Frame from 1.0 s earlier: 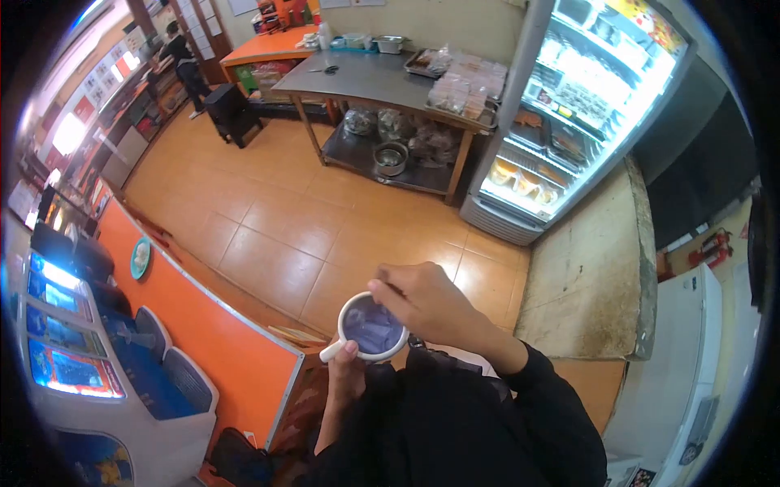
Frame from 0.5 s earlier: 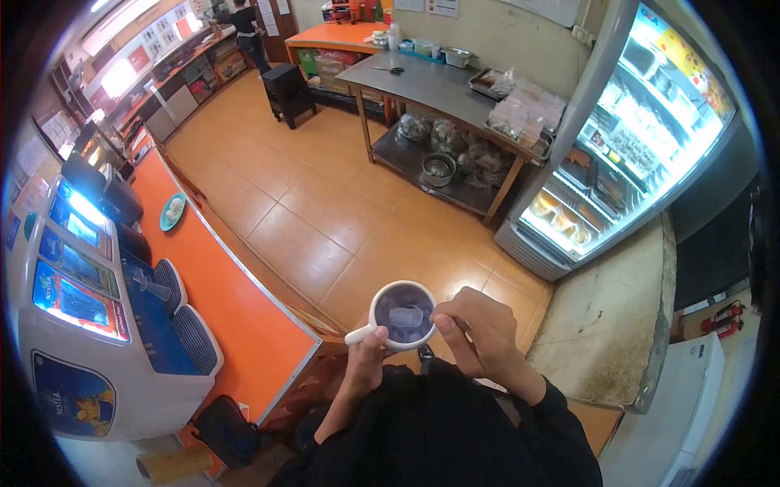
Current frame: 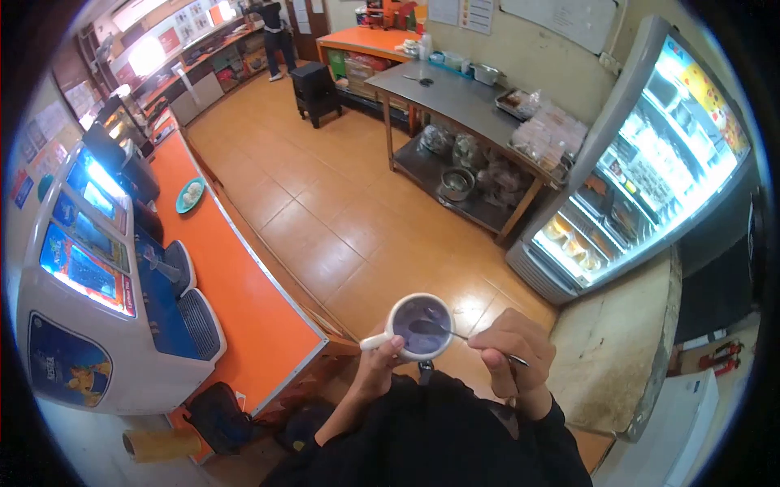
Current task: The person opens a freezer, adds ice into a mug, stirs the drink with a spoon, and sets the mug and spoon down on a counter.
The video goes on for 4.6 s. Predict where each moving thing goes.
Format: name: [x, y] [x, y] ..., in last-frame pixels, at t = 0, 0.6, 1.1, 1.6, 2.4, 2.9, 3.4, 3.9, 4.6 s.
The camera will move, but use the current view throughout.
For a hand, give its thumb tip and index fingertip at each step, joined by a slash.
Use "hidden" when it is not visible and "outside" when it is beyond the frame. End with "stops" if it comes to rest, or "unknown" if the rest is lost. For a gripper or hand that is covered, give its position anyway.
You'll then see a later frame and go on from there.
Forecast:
white mug with purple drink: [420, 326] [409, 319] [401, 314] [402, 316] [409, 321] [350, 337] [282, 351] [289, 351] [286, 343]
metal spoon: [466, 340] [442, 325] [450, 307] [453, 285] [456, 293] [372, 311] [294, 320] [287, 326] [286, 316]
left hand: [400, 340]/[407, 317] [390, 331]/[395, 312] [381, 327]/[388, 315] [380, 328]/[392, 313] [387, 335]/[396, 313] [340, 350]/[347, 335] [282, 365]/[284, 354] [289, 360]/[278, 355] [282, 351]/[275, 347]
right hand: [476, 347]/[479, 341] [450, 333]/[452, 325] [477, 323]/[470, 313] [506, 269]/[488, 277] [519, 270]/[497, 282] [409, 276]/[397, 288] [315, 294]/[308, 306] [302, 299]/[298, 310] [300, 290]/[297, 302]

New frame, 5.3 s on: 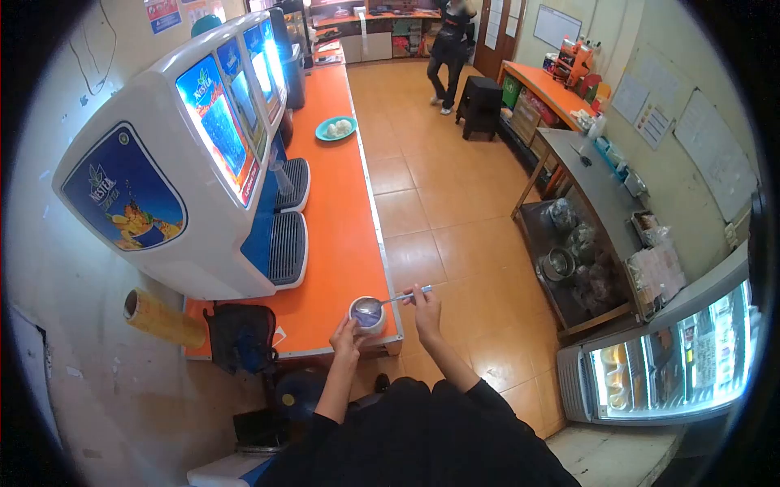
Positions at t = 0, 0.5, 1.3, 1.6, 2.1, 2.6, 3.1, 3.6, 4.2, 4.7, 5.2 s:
metal spoon: [394, 300] [387, 308] [380, 317] [367, 316] [369, 330] [357, 327] [357, 323] [358, 325] [351, 322] stops
left hand: [353, 319]/[348, 313] [356, 338]/[358, 340] [383, 324]/[396, 323] [377, 328]/[388, 333] [372, 338]/[380, 345] [353, 337]/[363, 345] [353, 335]/[362, 342] stops
right hand: [416, 285]/[406, 293] [408, 305]/[399, 307] [399, 329]/[397, 324] [392, 337]/[392, 331] [380, 324]/[366, 309] [384, 310]/[363, 301] [384, 314]/[362, 310] [380, 310]/[369, 310] [387, 297]/[368, 306] [454, 322]/[365, 379] [595, 444]/outside

